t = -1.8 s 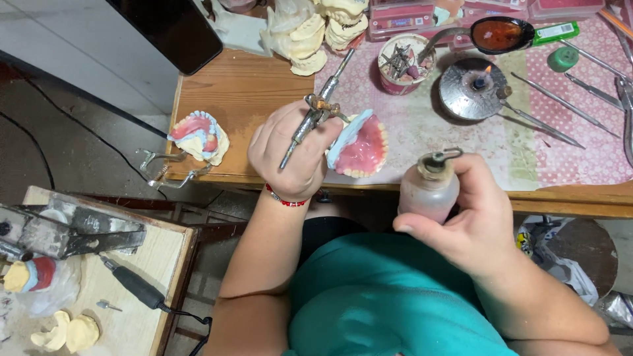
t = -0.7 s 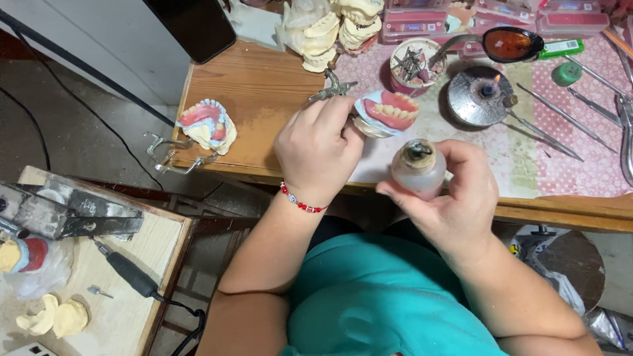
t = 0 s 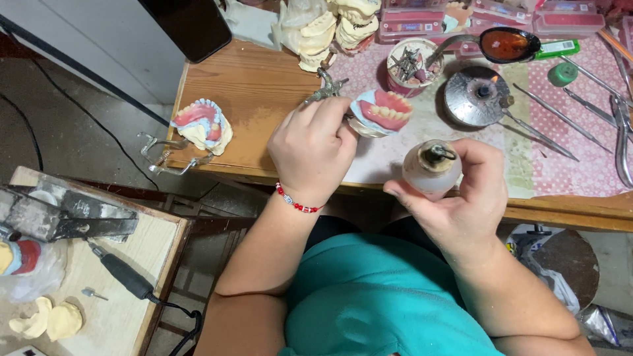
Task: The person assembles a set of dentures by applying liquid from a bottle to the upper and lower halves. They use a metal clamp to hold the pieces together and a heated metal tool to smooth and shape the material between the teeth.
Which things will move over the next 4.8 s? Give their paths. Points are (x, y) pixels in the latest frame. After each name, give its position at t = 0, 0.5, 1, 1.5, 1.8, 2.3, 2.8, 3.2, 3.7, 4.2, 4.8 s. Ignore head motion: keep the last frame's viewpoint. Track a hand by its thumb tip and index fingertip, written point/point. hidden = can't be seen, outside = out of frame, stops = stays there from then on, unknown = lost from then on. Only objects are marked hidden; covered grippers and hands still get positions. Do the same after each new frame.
upper denture cast on metal articulator arm: (380, 113) (364, 115) (362, 122) (357, 133) (346, 122) (365, 117) (369, 117) (373, 115) (380, 122) (369, 136) (351, 161)
translucent plastic bottle with metal nozzle: (432, 169) (436, 167) (433, 167) (425, 167) (454, 164) (435, 170) (447, 165) (457, 166) (437, 171) (451, 165) (431, 185)
left hand: (335, 126)/(350, 106) (351, 114)/(347, 117) (373, 130)/(367, 126) (380, 146)/(368, 132) (372, 143)/(369, 128) (382, 145)/(363, 123) (386, 146)/(370, 123) (391, 149)/(378, 116) (393, 147)/(355, 137) (400, 164)/(364, 132) (386, 170)/(359, 143)
right hand: (392, 185)/(449, 149) (394, 186)/(446, 145) (392, 195)/(442, 144) (387, 195)/(426, 150) (409, 191)/(456, 148) (398, 195)/(453, 145) (410, 188)/(468, 141) (423, 184)/(481, 140) (404, 198)/(455, 146) (415, 192)/(464, 144) (397, 221)/(435, 164)

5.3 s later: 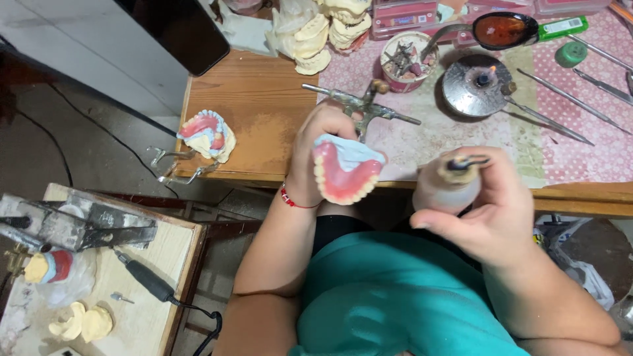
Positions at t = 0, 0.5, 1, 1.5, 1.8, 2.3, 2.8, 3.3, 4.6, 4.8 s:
upper denture cast on metal articulator arm: (347, 169) (370, 166) (372, 163) (385, 154) (399, 150) (419, 140) (417, 145) (420, 146) (420, 158) (420, 156)
translucent plastic bottle with metal nozzle: (447, 184) (431, 198) (485, 181) outside outside outside outside hidden hidden hidden
metal wax spatula: (549, 122) (549, 122) (549, 122) (549, 122) (549, 122) (551, 119) (565, 86) (559, 93) stops
left hand: (370, 147)/(351, 145) (365, 129)/(375, 130) (368, 125)/(371, 128) (387, 138)/(383, 131) (402, 137)/(395, 125) (409, 123)/(419, 108) (407, 129)/(418, 116) (403, 128)/(421, 118) (396, 133)/(424, 125) (400, 130)/(425, 125)
right hand: (419, 223)/(457, 161) (416, 244)/(442, 172) (460, 216)/(501, 157) outside outside (586, 132)/(554, 129) (568, 76)/(548, 72) (571, 86)/(552, 84) stops

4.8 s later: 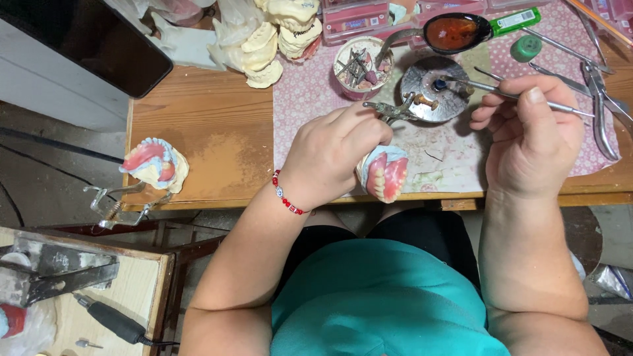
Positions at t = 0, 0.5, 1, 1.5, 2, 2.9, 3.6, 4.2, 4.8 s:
upper denture cast on metal articulator arm: (383, 172) (383, 170) (383, 170) (385, 170) (386, 168) (386, 169) (385, 168) (384, 159) (380, 152)
metal wax spatula: (518, 97) (518, 97) (518, 97) (516, 138) (471, 154) (469, 154) (455, 143) (512, 124) (513, 119)
left hand: (360, 145)/(384, 140) (359, 143)/(383, 138) (356, 143)/(382, 138) (375, 144)/(385, 139) (364, 142)/(387, 136) (371, 145)/(386, 138) (370, 146)/(383, 136) (380, 134)/(382, 128) (375, 136)/(377, 120)
right hand: (526, 90)/(509, 89) (524, 90)/(508, 89) (527, 89)/(509, 89) (530, 131)/(501, 128) (483, 147)/(462, 149) (485, 147)/(463, 149) (480, 133)/(457, 138) (533, 124)/(529, 118) outside

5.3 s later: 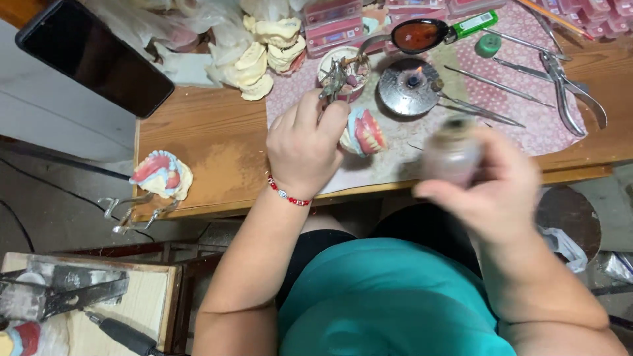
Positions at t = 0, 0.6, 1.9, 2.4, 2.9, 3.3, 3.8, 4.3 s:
upper denture cast on metal articulator arm: (363, 132) (357, 128) (354, 149) (347, 172) (130, 261) outside outside (44, 344)
lower denture cast on metal articulator frame: (162, 174) (162, 174) (162, 174) (162, 174) (162, 174) (162, 174) (162, 174) (204, 192)
translucent plastic bottle with metal nozzle: (451, 155) (419, 157) hidden hidden hidden hidden hidden hidden
left hand: (320, 117)/(337, 112) (318, 115)/(329, 114) (353, 140)/(335, 123) (358, 160)/(350, 138) (187, 236)/(118, 227) (84, 345)/outside (74, 355)/outside (94, 321)/(70, 305)
right hand: (421, 191)/(450, 138) (381, 180)/(427, 138) unknown

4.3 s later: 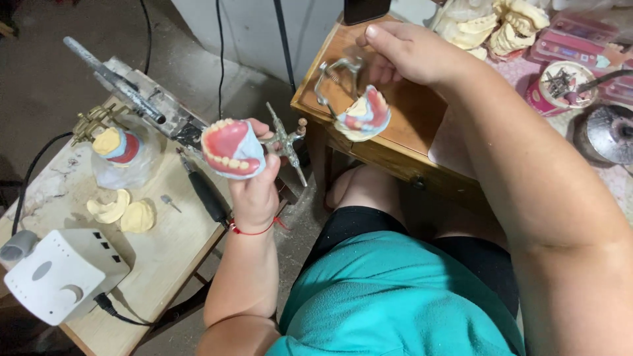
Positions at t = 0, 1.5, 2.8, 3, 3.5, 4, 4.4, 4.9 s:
upper denture cast on metal articulator arm: (233, 148) (392, 99) (449, 159) (437, 158) (447, 184) (445, 119) (504, 157) (587, 171)
lower denture cast on metal articulator frame: (364, 114) (432, 199) (451, 231) (447, 231) (434, 232) (443, 182) (477, 191) (526, 208)
left hand: (276, 155)/(263, 132) (451, 94)/(442, 101) (480, 185)/(493, 151) (472, 185)/(479, 156) (482, 192)/(489, 173) (479, 121)/(475, 111) (534, 109)/(533, 124) (547, 192)/(609, 131)
right hand: (366, 32)/(354, 47) (460, 129)/(447, 151) (544, 180)/(441, 154) (530, 175)/(439, 168) (481, 171)/(435, 190) (487, 212)/(473, 151) (525, 213)/(509, 163) (579, 241)/(585, 182)

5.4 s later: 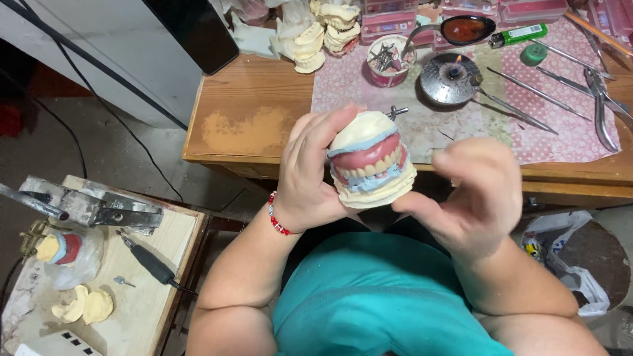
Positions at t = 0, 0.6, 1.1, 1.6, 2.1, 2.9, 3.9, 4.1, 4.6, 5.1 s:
upper denture cast on metal articulator arm: (365, 145) (376, 159) (376, 159) (376, 161) (365, 142) (398, 115) (420, 102) (416, 102) stops
lower denture cast on metal articulator frame: (375, 188) (379, 203) (378, 202) (377, 203) (370, 176) (392, 149) (402, 128) (399, 128) stops
metal wax spatula: (517, 111) (517, 111) (517, 111) (517, 111) (509, 108) (531, 75) (521, 85) (527, 87) stops
left hand: (388, 201)/(347, 116) (397, 203)/(365, 127) (392, 199)/(365, 127) (394, 201)/(368, 129) (383, 188)/(357, 112) (396, 164)/(402, 86) (394, 152)/(438, 79) (389, 151)/(434, 81) stops
right hand: (395, 207)/(437, 158) (399, 222)/(410, 183) (398, 219)/(408, 182) (391, 221)/(413, 189) (521, 105)/(527, 95) (520, 55)/(509, 56) (522, 56)/(503, 60) stops

